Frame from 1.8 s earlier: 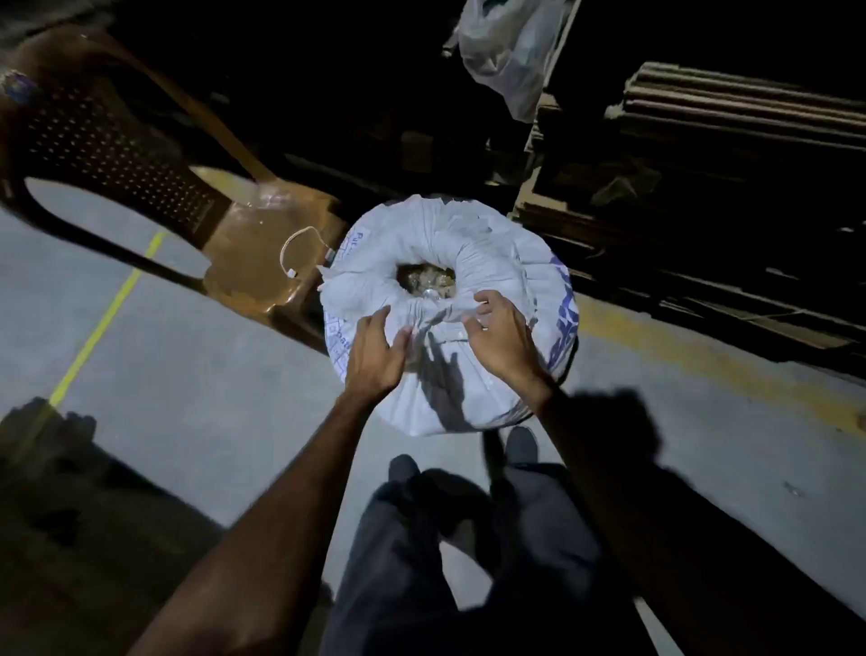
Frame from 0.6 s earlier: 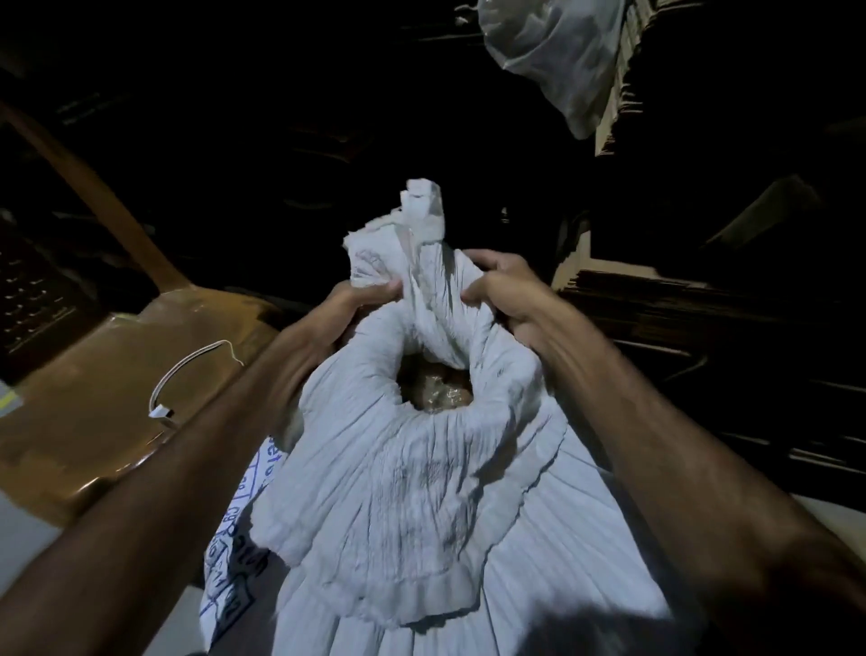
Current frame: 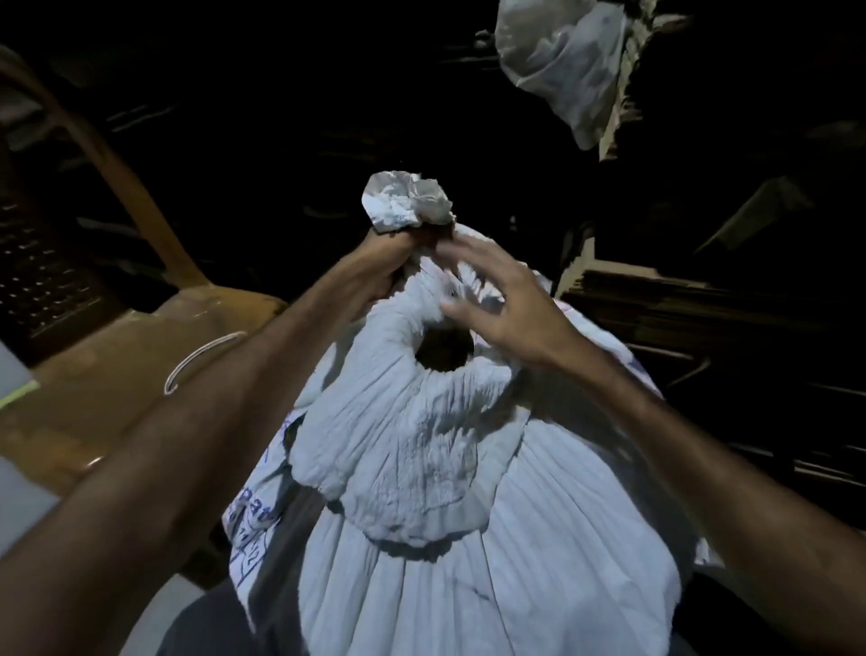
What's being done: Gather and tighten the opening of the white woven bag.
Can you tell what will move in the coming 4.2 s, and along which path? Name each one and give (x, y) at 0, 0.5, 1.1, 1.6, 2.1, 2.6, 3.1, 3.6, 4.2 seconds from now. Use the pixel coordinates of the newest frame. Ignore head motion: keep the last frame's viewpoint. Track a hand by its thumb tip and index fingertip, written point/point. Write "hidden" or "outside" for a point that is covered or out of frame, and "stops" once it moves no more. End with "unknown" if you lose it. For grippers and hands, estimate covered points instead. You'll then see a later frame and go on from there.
white woven bag with blue print: (457, 467) (466, 479) (448, 483) (470, 478) (463, 483) (466, 478) (468, 481) (470, 483) (481, 485)
left hand: (442, 233)/(434, 246) (424, 266)/(425, 263) (400, 341)/(389, 337) (385, 270)/(396, 283) (431, 266)/(421, 254) (398, 404)/(346, 369) unknown
right hand: (440, 305)/(439, 245) (467, 378)/(446, 360) (363, 281)/(412, 291) (433, 356)/(441, 346) (414, 338)/(421, 302) (439, 280)/(436, 290) unknown

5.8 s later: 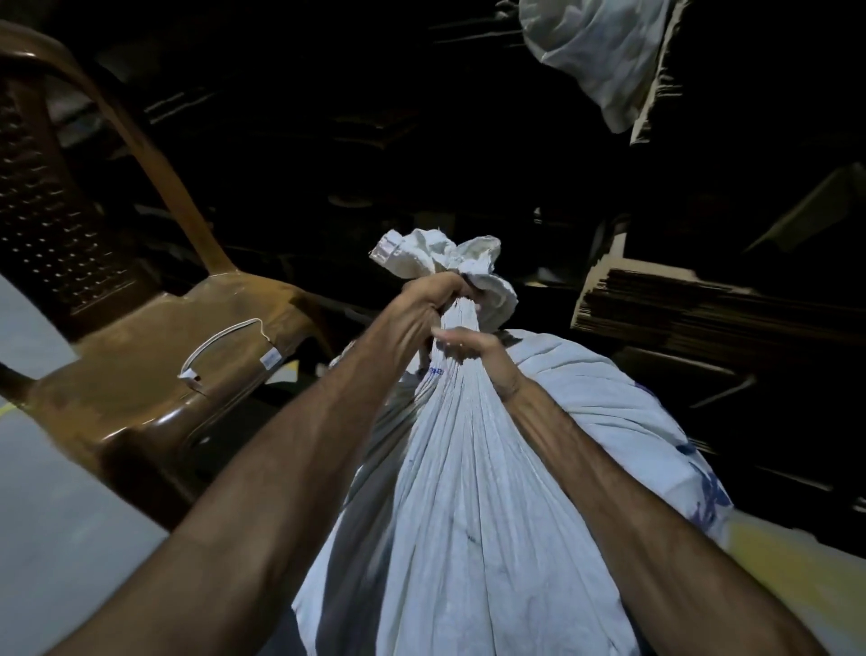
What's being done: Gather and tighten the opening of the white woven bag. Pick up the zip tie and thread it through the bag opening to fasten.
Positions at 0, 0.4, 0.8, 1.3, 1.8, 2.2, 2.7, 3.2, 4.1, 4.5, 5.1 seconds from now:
white woven bag with blue print: (494, 480) (494, 476) (492, 474) (482, 482) (477, 485) (480, 485) (476, 488) (475, 494) (479, 498) (473, 487) (469, 488)
white zip tie with tag: (214, 337) (214, 337) (214, 337) (214, 337) (214, 337) (214, 337) (214, 337) (214, 337) (214, 337) (214, 337) (190, 324)
right hand: (422, 346)/(425, 357) (427, 356)/(427, 347) (441, 328)/(440, 358) (443, 357)/(441, 355) (421, 362)/(449, 364) (436, 344)/(420, 366) (433, 393)/(451, 384) (436, 383)/(444, 373) (437, 368)/(452, 360) (440, 376)/(450, 372) (445, 381)/(448, 379)

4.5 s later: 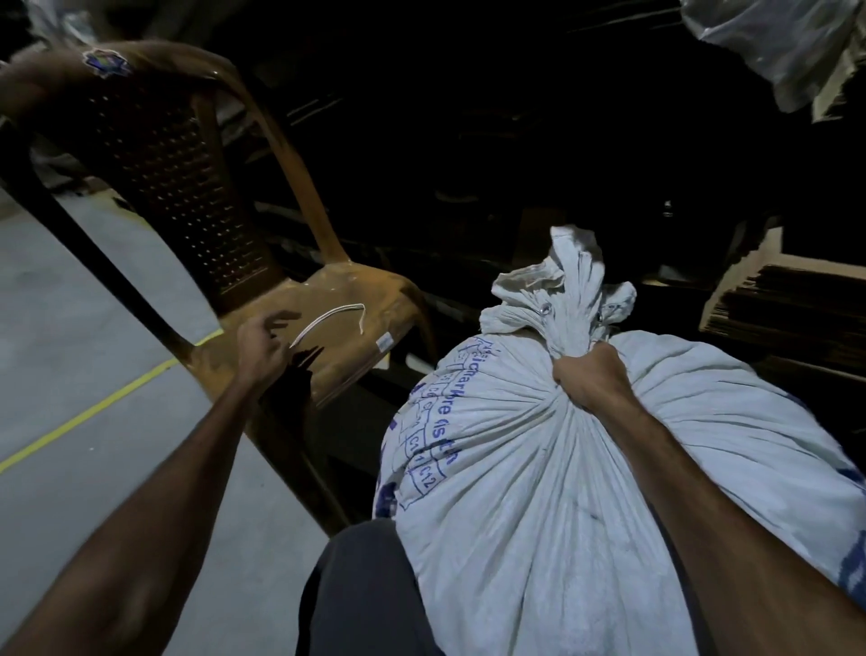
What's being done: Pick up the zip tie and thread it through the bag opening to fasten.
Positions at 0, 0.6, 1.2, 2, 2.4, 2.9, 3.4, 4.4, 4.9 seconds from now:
white woven bag with blue print: (589, 487) (586, 487) (587, 502) (599, 505) (599, 507) (598, 508) (604, 511) (605, 512) (609, 503)
white zip tie with tag: (321, 318) (317, 306) (443, 307) (480, 419) (512, 442) (530, 451) (593, 342) (597, 395) (633, 325)
left hand: (279, 343)/(295, 316) (293, 351)/(305, 349) (438, 302)/(445, 333) (506, 342)/(518, 357) (558, 351)/(557, 347) (611, 357)/(604, 358) (571, 342)/(545, 358) (596, 471)/(603, 476) (638, 331)/(638, 339)
right hand: (559, 370)/(563, 367) (560, 375)/(565, 373) (559, 371)/(564, 356) (560, 359)/(571, 353) (549, 359)/(561, 349) (570, 360)/(559, 358) (553, 385)/(567, 346) (568, 386)/(581, 346) (586, 375)/(574, 361)

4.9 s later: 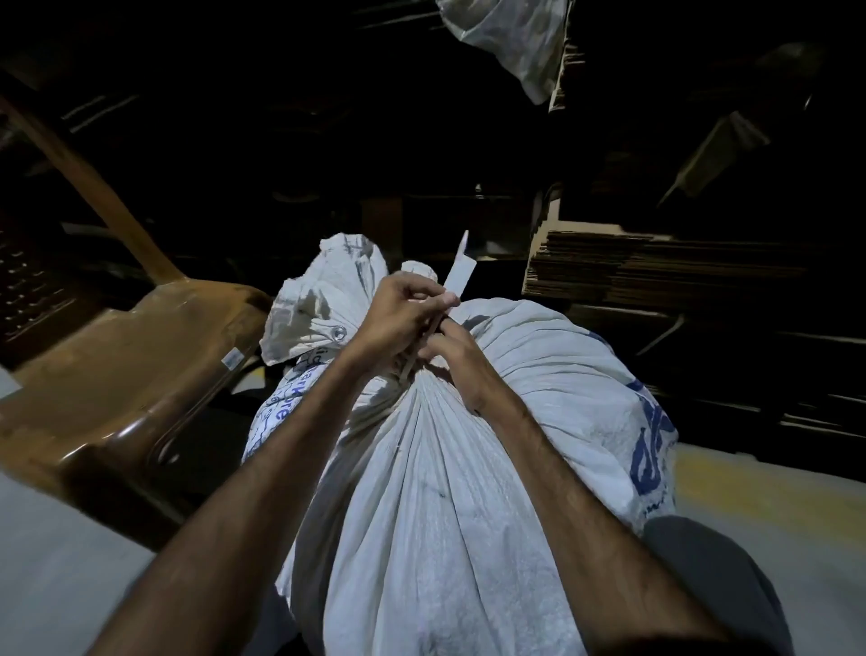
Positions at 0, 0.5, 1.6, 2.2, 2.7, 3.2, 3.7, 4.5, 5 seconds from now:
white zip tie with tag: (447, 298) (437, 313) (427, 307) (416, 310) (415, 310) (420, 314) (416, 333) (419, 338) (421, 331)
left hand: (454, 302)/(455, 309) (414, 325)/(432, 324) (436, 306)/(437, 326) (417, 316)/(427, 332) (413, 323)/(424, 331) (418, 326)/(432, 324) (419, 328)/(430, 334) (428, 340)/(432, 326) (414, 344)/(425, 336)
right hand: (418, 350)/(413, 339) (427, 314)/(407, 338) (431, 304)/(417, 329) (430, 318)/(440, 352) (429, 326)/(438, 358) (423, 316)/(431, 363) (417, 332)/(405, 348) (421, 318)/(429, 326) (435, 285)/(432, 294)

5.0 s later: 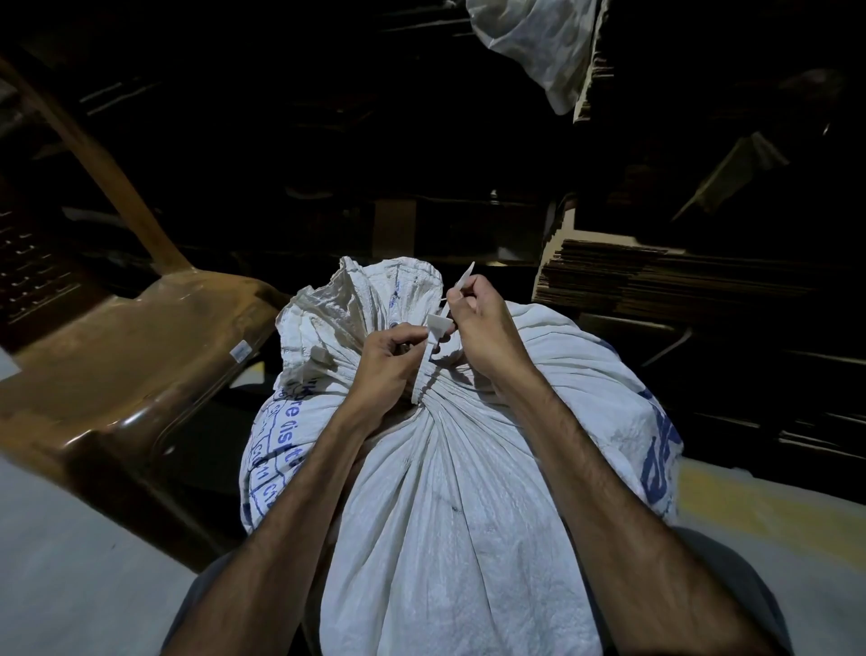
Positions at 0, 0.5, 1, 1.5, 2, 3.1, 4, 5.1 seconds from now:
white zip tie with tag: (437, 331) (440, 338) (444, 343) (448, 346) (420, 385) (416, 400) (414, 409) (417, 397)
left hand: (429, 344)/(440, 337) (429, 337)/(441, 340) (442, 329)/(452, 346) (441, 346)/(448, 343) (415, 410)/(428, 386) (413, 438)/(418, 395) (399, 408)/(424, 405) (413, 387)/(416, 402)
right hand: (454, 286)/(450, 296) (467, 279)/(462, 292) (461, 276)/(461, 291) (461, 280)/(461, 301) (436, 333)/(428, 348) (406, 405)/(388, 428) (408, 383)/(423, 445) (426, 400)/(421, 391)

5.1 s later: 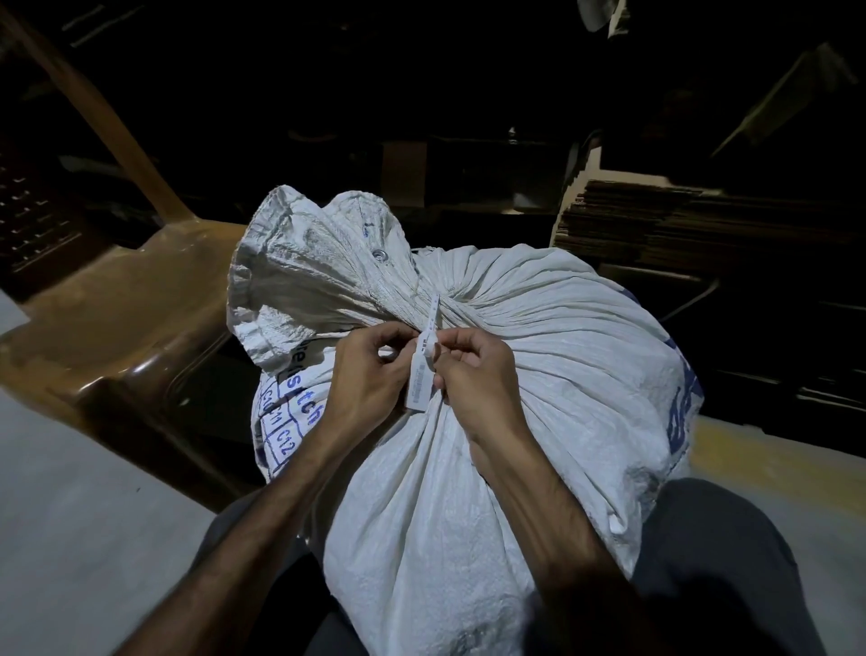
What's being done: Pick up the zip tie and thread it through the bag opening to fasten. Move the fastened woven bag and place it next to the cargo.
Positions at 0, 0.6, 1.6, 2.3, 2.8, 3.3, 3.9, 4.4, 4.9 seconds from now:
white woven bag with blue print: (467, 426) (467, 426) (467, 426) (467, 426) (472, 411) (473, 395) (487, 255) hidden hidden
white zip tie with tag: (428, 349) (429, 343) (422, 336) (417, 319) (418, 320) (418, 320) (461, 241) outside hidden
left hand: (425, 335)/(428, 350) (397, 322)/(391, 333) (405, 321)/(401, 327) (391, 318)/(401, 321) (416, 398)/(391, 387) (346, 360)/(362, 353) (254, 84)/(276, 121) unknown
right hand: (438, 349)/(433, 339) (442, 343)/(436, 340) (437, 342)/(435, 340) (425, 336)/(428, 337) (456, 363)/(462, 285) (444, 321)/(472, 309) (529, 129)/(561, 192) unknown

